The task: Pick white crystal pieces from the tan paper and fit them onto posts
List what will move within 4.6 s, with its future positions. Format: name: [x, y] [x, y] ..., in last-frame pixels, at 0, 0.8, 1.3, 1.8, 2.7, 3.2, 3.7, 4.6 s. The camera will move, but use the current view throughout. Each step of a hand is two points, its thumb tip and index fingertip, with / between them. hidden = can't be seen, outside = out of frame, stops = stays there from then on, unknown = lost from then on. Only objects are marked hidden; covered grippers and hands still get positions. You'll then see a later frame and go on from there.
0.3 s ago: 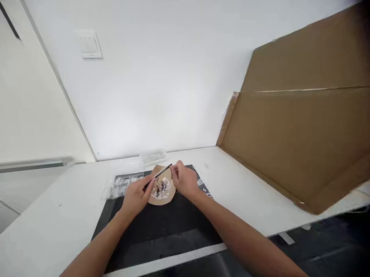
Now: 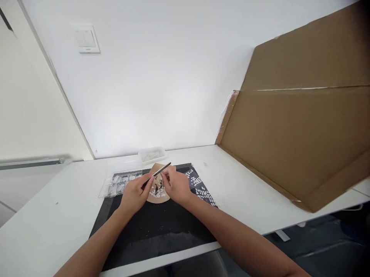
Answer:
right hand: [163, 173]/[164, 175] [159, 177]/[161, 179] [166, 170]/[167, 172] [169, 167]/[170, 170] [164, 172]/[165, 174] [164, 171]/[166, 173] [166, 170]/[167, 172] [166, 171]/[169, 173]

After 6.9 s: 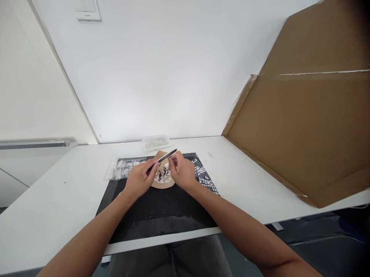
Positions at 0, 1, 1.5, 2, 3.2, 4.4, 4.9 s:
right hand: [169, 159]/[171, 161] [165, 160]/[168, 164] [169, 158]/[171, 161] [176, 153]/[177, 156] [175, 154]/[177, 157] [171, 156]/[173, 160] [165, 161]/[166, 165]

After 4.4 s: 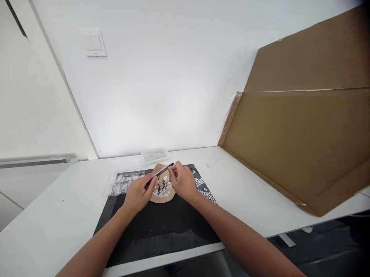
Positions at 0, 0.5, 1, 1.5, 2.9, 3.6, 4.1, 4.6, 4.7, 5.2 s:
right hand: [169, 169]/[171, 173] [164, 175]/[165, 178] [165, 173]/[167, 175] [167, 171]/[169, 174] [161, 178]/[163, 182] [165, 174]/[166, 177] [162, 177]/[163, 179] [169, 170]/[170, 174] [163, 176]/[165, 179] [167, 171]/[169, 175]

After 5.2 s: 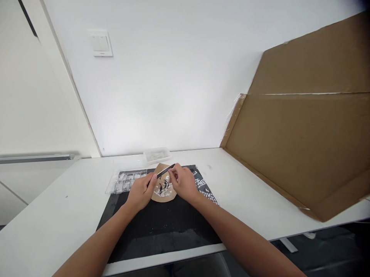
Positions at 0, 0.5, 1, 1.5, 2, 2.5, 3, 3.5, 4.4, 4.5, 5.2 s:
left hand: [157, 176]/[159, 182] [151, 175]/[161, 175] [154, 175]/[155, 174] [150, 173]/[150, 182] [156, 176]/[154, 183] [158, 178]/[159, 179] stops
right hand: [170, 171]/[171, 175] [176, 165]/[177, 170] [177, 166]/[178, 169] [177, 164]/[179, 168] [170, 170]/[172, 174] [174, 166]/[176, 169] [175, 166]/[176, 170] [170, 171]/[171, 174] [177, 165]/[178, 168] stops

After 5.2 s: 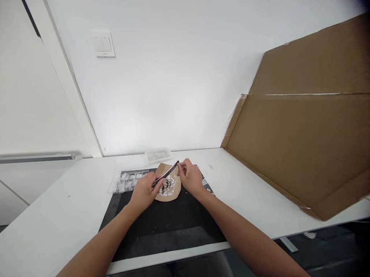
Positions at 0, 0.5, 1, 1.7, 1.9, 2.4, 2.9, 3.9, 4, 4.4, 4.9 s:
right hand: [179, 164]/[180, 168] [176, 166]/[178, 169] [168, 173]/[170, 176] [168, 174]/[170, 176] [176, 167]/[177, 170] [167, 175]/[169, 179] [173, 169]/[175, 173] [175, 168]/[176, 170] [179, 165]/[180, 168] [167, 176]/[169, 180] [178, 166]/[179, 169]

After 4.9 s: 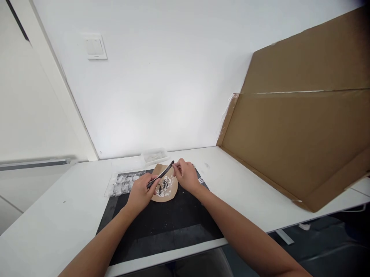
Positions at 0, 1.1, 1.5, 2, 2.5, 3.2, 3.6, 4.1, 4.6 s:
right hand: [174, 166]/[175, 169] [174, 165]/[175, 168] [165, 176]/[167, 179] [172, 169]/[173, 171] [176, 164]/[178, 167] [175, 165]/[176, 168] [170, 169]/[172, 172] [171, 170]/[172, 172] [175, 165]/[176, 167]

